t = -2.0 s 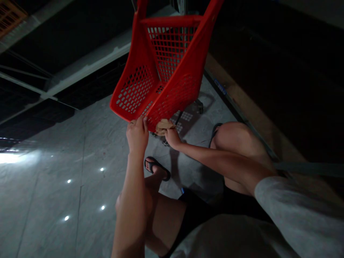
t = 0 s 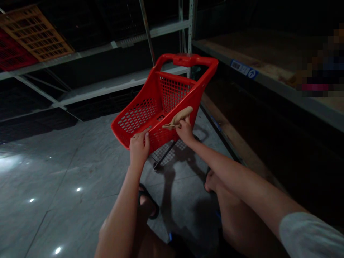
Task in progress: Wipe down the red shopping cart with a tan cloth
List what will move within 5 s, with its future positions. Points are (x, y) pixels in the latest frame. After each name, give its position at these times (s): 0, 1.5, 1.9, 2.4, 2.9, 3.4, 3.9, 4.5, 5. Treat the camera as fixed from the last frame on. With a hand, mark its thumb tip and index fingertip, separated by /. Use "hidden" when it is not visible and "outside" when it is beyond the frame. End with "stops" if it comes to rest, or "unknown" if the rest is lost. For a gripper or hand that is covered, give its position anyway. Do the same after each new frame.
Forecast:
tan cloth: (180, 117) (178, 117) (179, 128) (201, 95) (177, 120) (177, 114) (157, 133) (169, 146) (174, 145)
left hand: (147, 134)/(149, 131) (147, 140)/(146, 139) (149, 139)/(146, 140) (154, 140)/(150, 140) (156, 135)/(154, 137) (153, 138)/(154, 133) (141, 136)/(143, 142) (159, 140)/(157, 145) (150, 146)/(148, 149)
right hand: (176, 126)/(175, 126) (180, 118)/(178, 112) (179, 132)/(177, 126) (199, 106)/(197, 97) (174, 129)/(170, 123) (175, 120)/(174, 114) (157, 137)/(154, 134) (168, 146)/(166, 144) (170, 156)/(171, 155)

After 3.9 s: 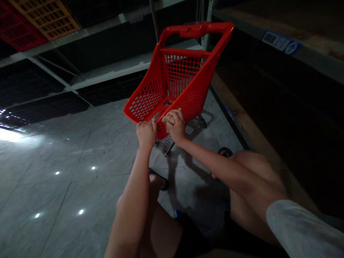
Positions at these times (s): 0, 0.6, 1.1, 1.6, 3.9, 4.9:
red shopping cart: (175, 85) (175, 87) (178, 88) (175, 82) (155, 92) (137, 100)
tan cloth: (169, 118) (182, 132) (187, 131) (194, 114) (203, 115) (195, 124)
left hand: (153, 120)/(154, 126) (172, 124)/(169, 130) (162, 130)/(159, 133) (179, 119)/(172, 124) (178, 122)/(177, 115) (176, 113)/(175, 107)
right hand: (169, 122)/(166, 118) (180, 132)/(178, 129) (181, 141)/(182, 140) (187, 132)/(183, 133) (200, 113)/(200, 114) (192, 128)/(192, 121)

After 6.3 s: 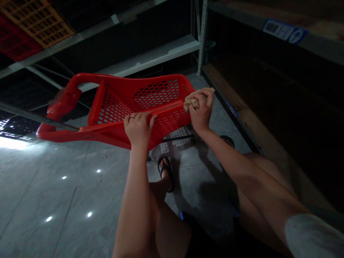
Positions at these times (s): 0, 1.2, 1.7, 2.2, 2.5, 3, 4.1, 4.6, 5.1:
red shopping cart: (129, 109) (146, 103) (161, 103) (154, 103) (148, 102) (151, 102) (162, 91) (157, 91) (155, 92)
tan cloth: (196, 99) (188, 102) (188, 121) (196, 98) (201, 105) (208, 102) (161, 96) (162, 105) (171, 112)
left hand: (153, 115)/(151, 113) (168, 110)/(166, 108) (160, 116)/(157, 110) (152, 115)/(147, 115) (144, 114)/(140, 116) (151, 108)/(146, 110) (141, 105)/(136, 103) (137, 104)/(134, 104) (155, 107)/(158, 93)
right hand: (191, 102)/(188, 97) (178, 108)/(175, 106) (186, 131)/(182, 132) (188, 109)/(184, 110) (202, 108)/(197, 109) (202, 108)/(198, 104) (161, 105)/(154, 100) (162, 109)/(157, 106) (173, 118)/(171, 116)

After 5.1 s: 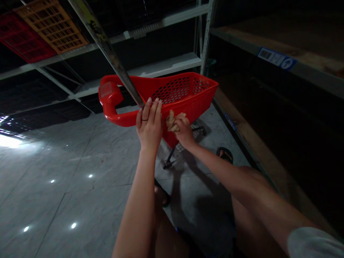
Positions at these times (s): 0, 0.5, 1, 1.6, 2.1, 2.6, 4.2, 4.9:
red shopping cart: (161, 102) (158, 103) (160, 103) (160, 102) (160, 107) (161, 109) (173, 129) (184, 119)
tan cloth: (174, 121) (168, 128) (188, 112) (176, 117) (194, 111) (205, 108) hidden (207, 105)
left hand: (160, 116)/(164, 104) (156, 117)/(160, 105) (162, 119)/(164, 107) (160, 121)/(162, 108) (161, 125)/(162, 113) (161, 127)/(162, 114) (175, 131)/(168, 128) (175, 108)/(176, 102)
right hand: (175, 127)/(173, 126) (168, 134)/(163, 132) (193, 116)/(190, 112) (177, 119)/(172, 115) (190, 118)/(189, 116) (210, 106)/(210, 103) unknown

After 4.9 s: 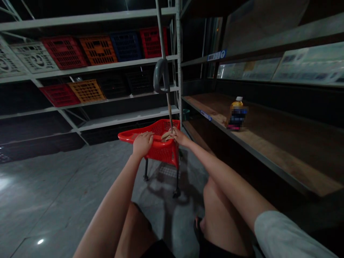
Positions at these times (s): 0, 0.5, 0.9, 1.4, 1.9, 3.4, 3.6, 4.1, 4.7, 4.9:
red shopping cart: (157, 142) (160, 141) (162, 141) (165, 142) (167, 142) (172, 140) (172, 138) (173, 140) (174, 140) (172, 137)
tan cloth: (168, 135) (175, 127) (176, 129) (183, 130) (182, 131) (183, 137) (183, 148) (185, 141) (167, 141) (186, 142)
left hand: (151, 136)/(153, 134) (161, 129)/(159, 129) (154, 133)/(152, 135) (162, 134)/(159, 137) (153, 139)/(151, 145) (178, 138)/(173, 131) (177, 141)/(178, 132) (188, 150)/(184, 139) (163, 139)/(167, 144) (183, 142)/(182, 144)
right hand: (169, 135)/(170, 132) (177, 133)/(173, 130) (166, 135)/(162, 131) (180, 129)/(177, 128) (183, 127)/(180, 126) (181, 147)/(177, 136) (188, 142)/(183, 130) (190, 131)/(182, 129) (188, 131)/(181, 130) (193, 129)/(187, 129)

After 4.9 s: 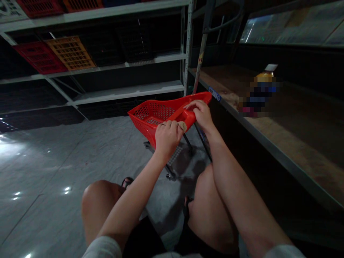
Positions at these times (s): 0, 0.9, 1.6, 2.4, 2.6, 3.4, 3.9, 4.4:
red shopping cart: (167, 118) (145, 130) (139, 139) (139, 137) (142, 131) (144, 125) (146, 123) (143, 129)
tan cloth: (182, 126) (157, 132) (176, 105) (142, 145) (166, 126) (153, 134) (126, 151) (162, 132)
left hand: (178, 126)/(177, 129) (150, 132)/(154, 133) (176, 98)/(177, 96) (141, 148)/(139, 146) (164, 130)/(162, 127) (149, 135)/(152, 131) (120, 154)/(123, 150) (157, 133)/(158, 131)
right hand: (194, 110)/(186, 110) (177, 120)/(178, 128) (185, 112)/(191, 100) (165, 120)/(166, 123) (170, 112)/(172, 116) (160, 116)/(160, 115) (156, 118)/(161, 121) (157, 111)/(155, 117)

